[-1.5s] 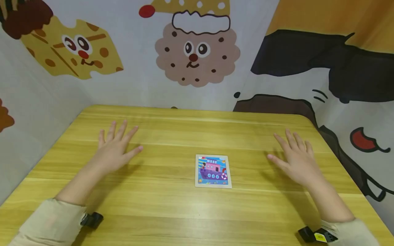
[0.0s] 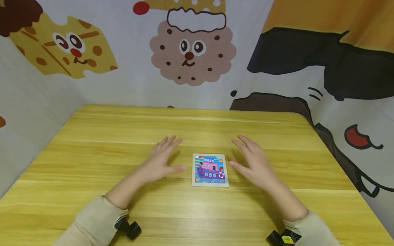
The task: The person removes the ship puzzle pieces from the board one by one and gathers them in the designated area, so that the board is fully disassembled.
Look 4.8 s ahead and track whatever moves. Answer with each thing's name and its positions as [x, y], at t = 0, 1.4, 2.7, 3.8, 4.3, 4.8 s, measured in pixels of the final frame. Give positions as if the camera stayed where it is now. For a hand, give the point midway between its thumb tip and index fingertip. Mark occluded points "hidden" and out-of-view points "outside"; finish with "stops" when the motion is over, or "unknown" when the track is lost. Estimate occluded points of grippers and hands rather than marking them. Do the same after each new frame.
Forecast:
blue striped corner puzzle piece: [199, 161] [199, 161] [200, 159] [199, 159] [200, 158] [215, 156]
right hand: [232, 151] [200, 162] [199, 161] [199, 160] [201, 157] [215, 157]

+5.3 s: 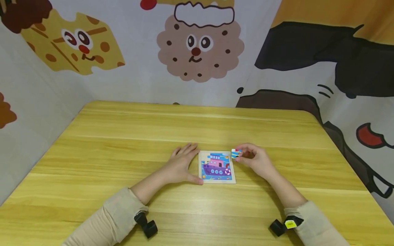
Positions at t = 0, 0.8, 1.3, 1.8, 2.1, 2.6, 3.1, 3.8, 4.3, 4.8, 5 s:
right hand: [237, 155] [241, 155] [241, 156] [242, 154] [235, 154] [224, 157] [217, 158] [214, 160] stops

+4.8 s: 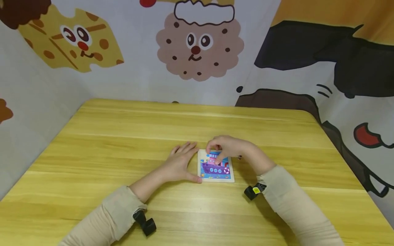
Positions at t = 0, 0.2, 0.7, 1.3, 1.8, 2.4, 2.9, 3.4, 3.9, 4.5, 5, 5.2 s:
ship cabin windows puzzle piece: [214, 156] [214, 156] [213, 156] [213, 156] [213, 156] [213, 155] [213, 155] [215, 152] [230, 151] [245, 150] [250, 152] [250, 153]
right hand: [211, 160] [212, 160] [212, 159] [213, 158] [213, 157] [213, 157] [215, 154] [217, 151] [233, 150] [249, 148] [253, 149] [253, 150]

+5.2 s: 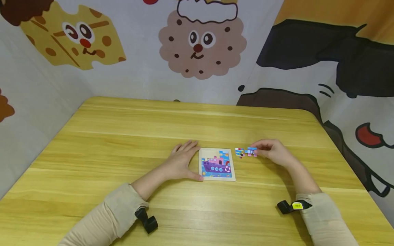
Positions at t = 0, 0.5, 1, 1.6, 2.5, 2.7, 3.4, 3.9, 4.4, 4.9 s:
right hand: [254, 149] [254, 149] [253, 152] [252, 148] [232, 155] [228, 156] [223, 157] stops

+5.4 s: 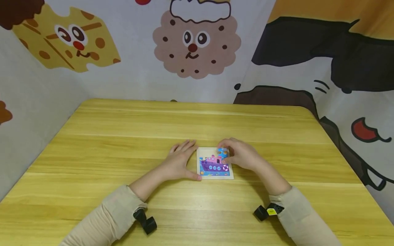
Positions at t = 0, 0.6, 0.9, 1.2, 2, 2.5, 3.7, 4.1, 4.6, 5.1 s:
blue sky corner puzzle piece: [223, 153] [223, 153] [224, 152] [229, 149] [256, 144] [263, 150] stops
right hand: [221, 155] [224, 153] [225, 151] [231, 148] [257, 142] [265, 147] [263, 149] [263, 147] [257, 141] [241, 144]

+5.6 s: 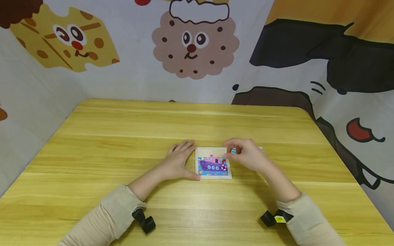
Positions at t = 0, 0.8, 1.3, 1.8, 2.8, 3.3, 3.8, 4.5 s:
right hand: [224, 152] [209, 163] [208, 164] [208, 164] [208, 164] [209, 164] [210, 162] [214, 158]

